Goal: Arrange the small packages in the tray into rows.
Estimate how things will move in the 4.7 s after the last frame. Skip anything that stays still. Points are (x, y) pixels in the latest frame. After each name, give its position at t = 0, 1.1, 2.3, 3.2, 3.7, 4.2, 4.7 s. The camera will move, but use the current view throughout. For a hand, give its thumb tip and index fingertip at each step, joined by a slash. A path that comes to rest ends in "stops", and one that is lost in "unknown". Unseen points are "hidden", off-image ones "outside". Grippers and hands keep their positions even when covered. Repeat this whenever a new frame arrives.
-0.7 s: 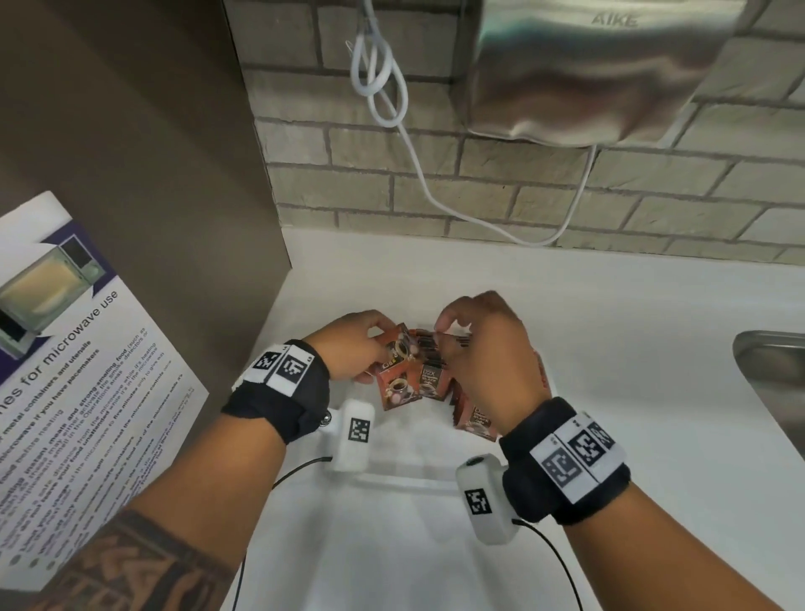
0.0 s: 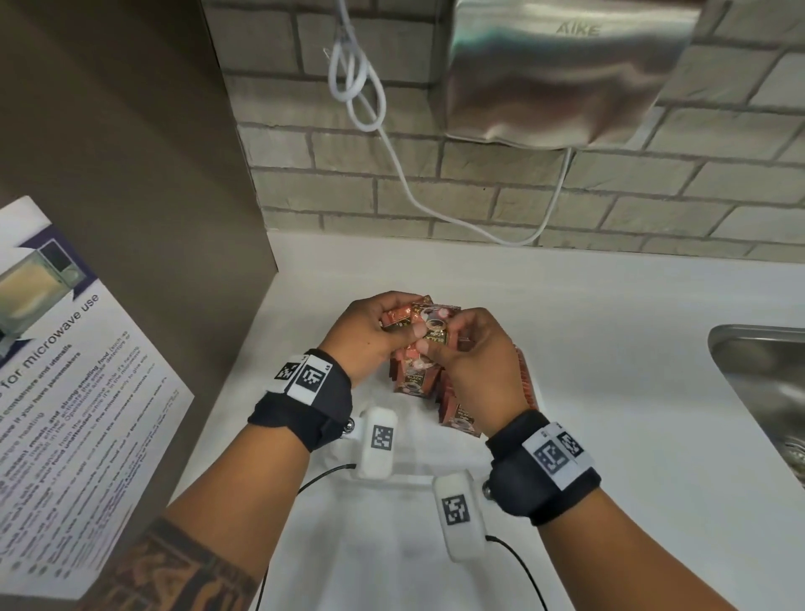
orange-red coffee sachet: (402, 316) (402, 312) (440, 309) (420, 294) (398, 297) (395, 419) (408, 421)
orange-red coffee sachet: (435, 321) (458, 284) (450, 308) (432, 303) (437, 313) (416, 371) hidden
left hand: (431, 325)/(428, 299) (430, 335)/(419, 307) (429, 303)/(427, 297) (434, 318)/(443, 266) (423, 316)/(420, 286) (399, 424)/(397, 424) (414, 417)/(412, 412)
right hand: (422, 343)/(450, 328) (458, 296)/(454, 289) (417, 332)/(408, 314) (442, 289)/(441, 289) (444, 290)/(443, 288) (425, 360)/(419, 362) (427, 369)/(423, 374)

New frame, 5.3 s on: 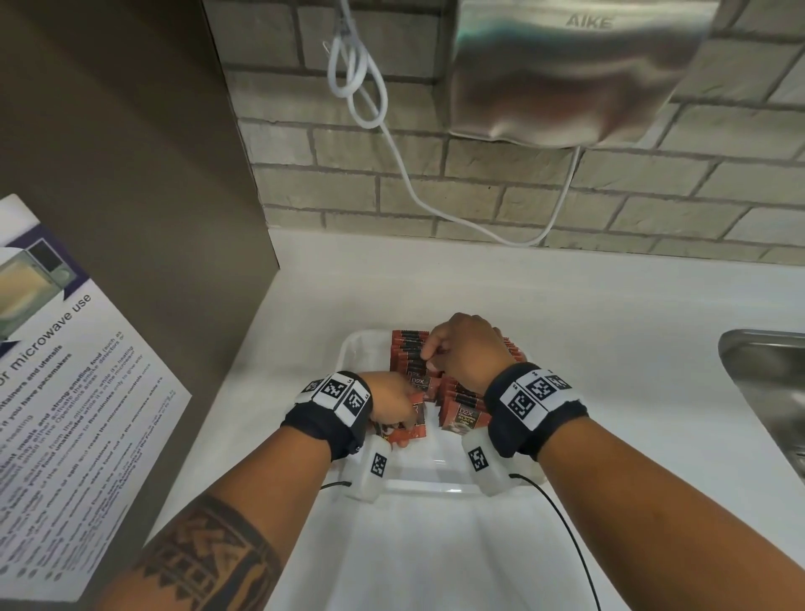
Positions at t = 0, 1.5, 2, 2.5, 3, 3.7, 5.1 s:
orange-red coffee sachet: (406, 426) (402, 422) (404, 423) (414, 333) (414, 386) hidden (420, 392)
left hand: (411, 424)/(407, 421) (417, 421)/(412, 422) (409, 426)/(405, 425) (418, 368)/(424, 349) (396, 406)/(369, 416) (410, 416)/(422, 405) (415, 417)/(415, 416)
right hand: (431, 363)/(423, 363) (430, 384)/(426, 390) (429, 373)/(423, 374) (426, 322)/(430, 324) (426, 366)/(418, 375) (424, 380)/(421, 384) (449, 361)/(448, 361)

